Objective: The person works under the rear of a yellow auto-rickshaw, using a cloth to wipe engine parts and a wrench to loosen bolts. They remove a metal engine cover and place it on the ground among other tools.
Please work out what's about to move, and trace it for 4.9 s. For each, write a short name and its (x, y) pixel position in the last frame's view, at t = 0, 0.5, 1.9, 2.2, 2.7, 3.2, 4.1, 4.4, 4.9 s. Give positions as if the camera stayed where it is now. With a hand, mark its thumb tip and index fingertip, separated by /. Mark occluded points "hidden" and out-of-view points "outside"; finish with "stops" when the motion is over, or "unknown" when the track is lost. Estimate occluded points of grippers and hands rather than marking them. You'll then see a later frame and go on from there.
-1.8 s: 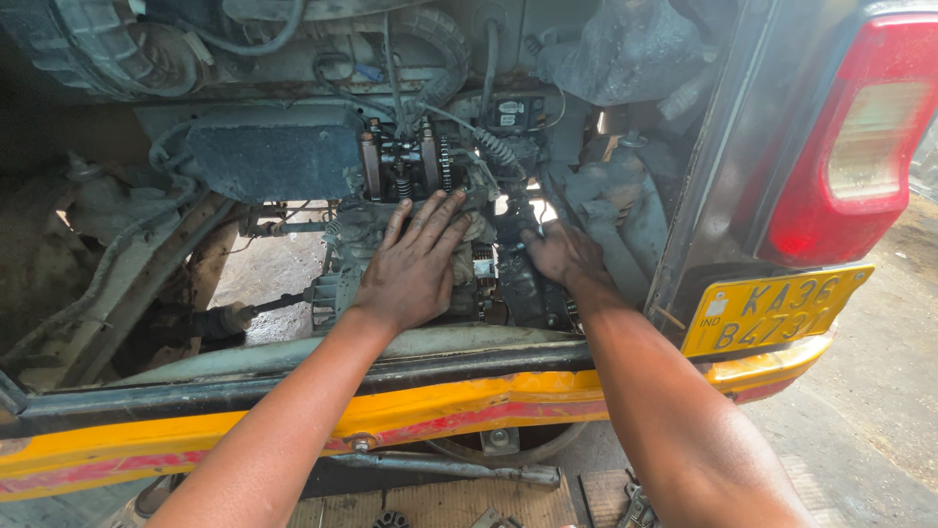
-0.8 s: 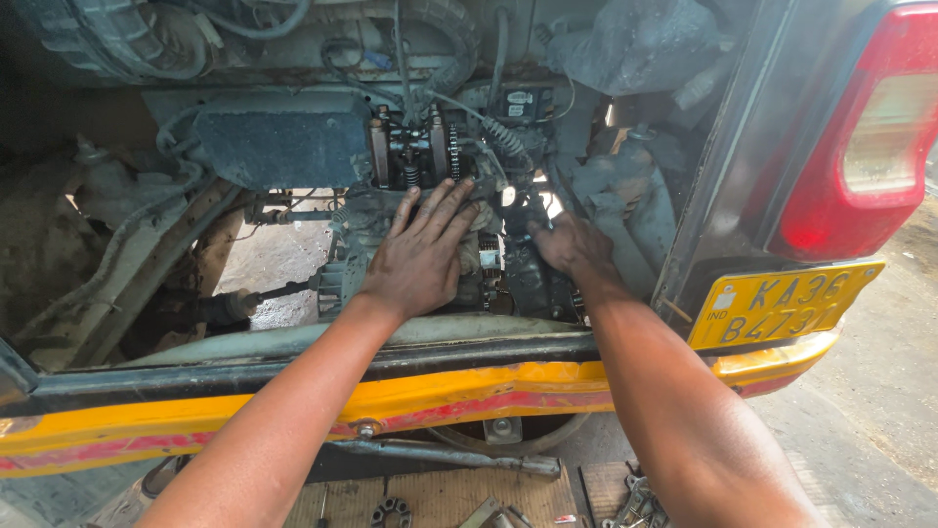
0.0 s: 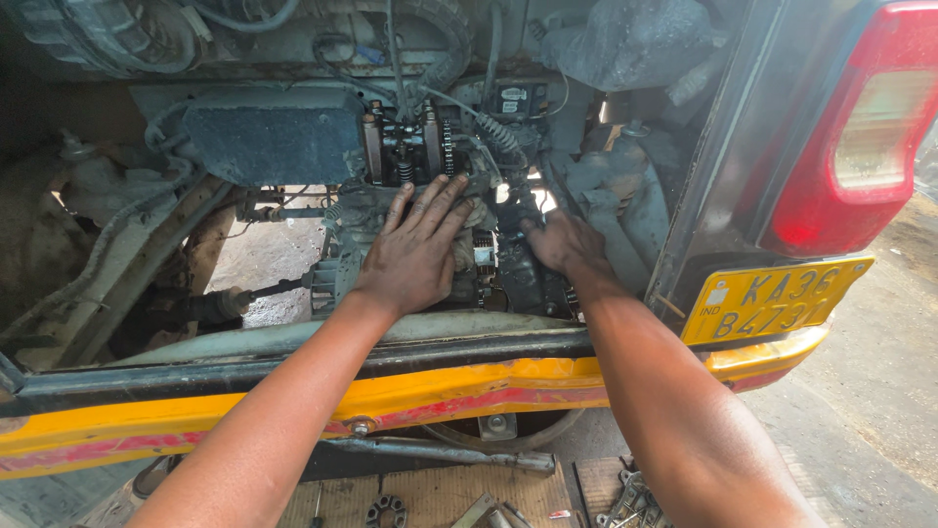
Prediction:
metal engine cover: (525, 264) (534, 264) (553, 242) (579, 314) (676, 489) outside (781, 499) (791, 497) outside
left hand: (445, 251)/(467, 199) (445, 253)/(467, 201) (346, 276)/(349, 264) (337, 289)/(373, 312) (473, 312)/(565, 410) (646, 433)/(654, 452) (700, 416)/(684, 413) (729, 423)/(704, 400) (513, 467)/(511, 441)
right hand: (524, 222)/(547, 225) (536, 210)/(560, 215) (635, 89)/(629, 136) (730, 161)/(683, 187) (827, 392)/(789, 383) (888, 442)/(862, 454) (874, 464)/(839, 452) (892, 472)/(849, 477) (909, 527)/outside

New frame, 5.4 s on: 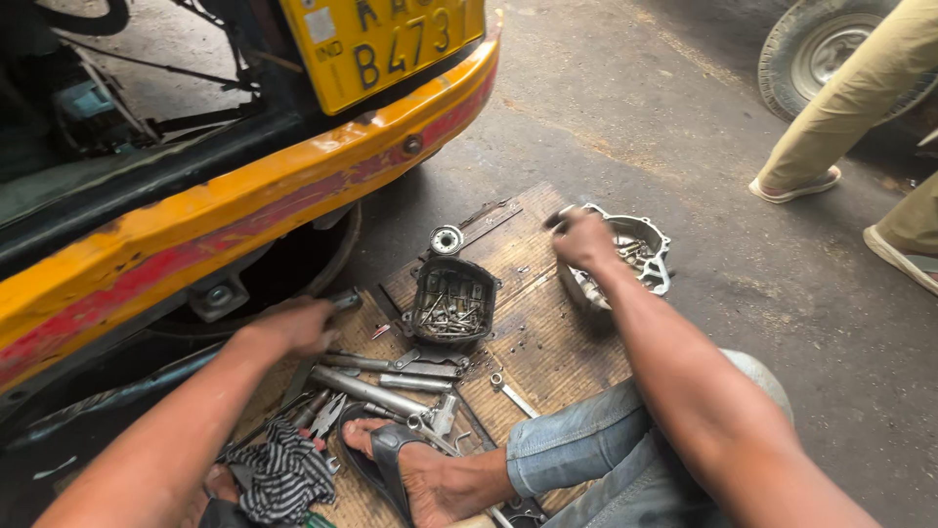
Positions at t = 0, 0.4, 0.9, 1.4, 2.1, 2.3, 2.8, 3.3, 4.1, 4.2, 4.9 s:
black and white striped cloth: (283, 472) (283, 472) (312, 425) (299, 323) (317, 367) (284, 470) (312, 438) (371, 406) (350, 399) (354, 405) (256, 455)
steel socket wrench: hidden hidden hidden (459, 446) (459, 446) (459, 446) (459, 446) (459, 446) (459, 446) (459, 446) (503, 409)
left hand: (337, 336)/(329, 320) (320, 356)/(319, 337) (281, 371)/(283, 369) (292, 314)/(300, 317) (278, 360)/(303, 371) (267, 438)/(279, 443) (317, 411)/(318, 397) (397, 428)/(391, 406) (376, 422)/(379, 394) (373, 424)/(372, 397) (344, 399)/(342, 375)
right hand: (565, 239)/(554, 225) (430, 332)/(429, 321) (301, 353)/(324, 355) (288, 362)/(298, 350) (292, 386)/(311, 349) (364, 368)/(362, 350) (368, 418)/(377, 404) (392, 290)/(395, 278) (438, 313)/(439, 313) (443, 365)/(453, 354) (473, 371)/(480, 377)

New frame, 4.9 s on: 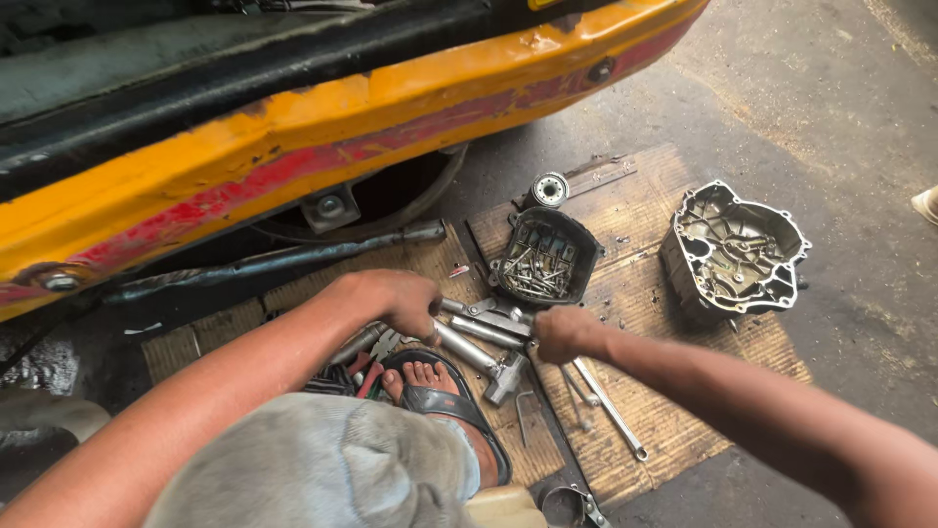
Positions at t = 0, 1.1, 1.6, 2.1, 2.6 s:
steel socket wrench: (572, 389) outside outside outside outside
left hand: (431, 346)/(427, 317) outside outside outside outside
right hand: (555, 344)/(560, 351) outside outside outside outside

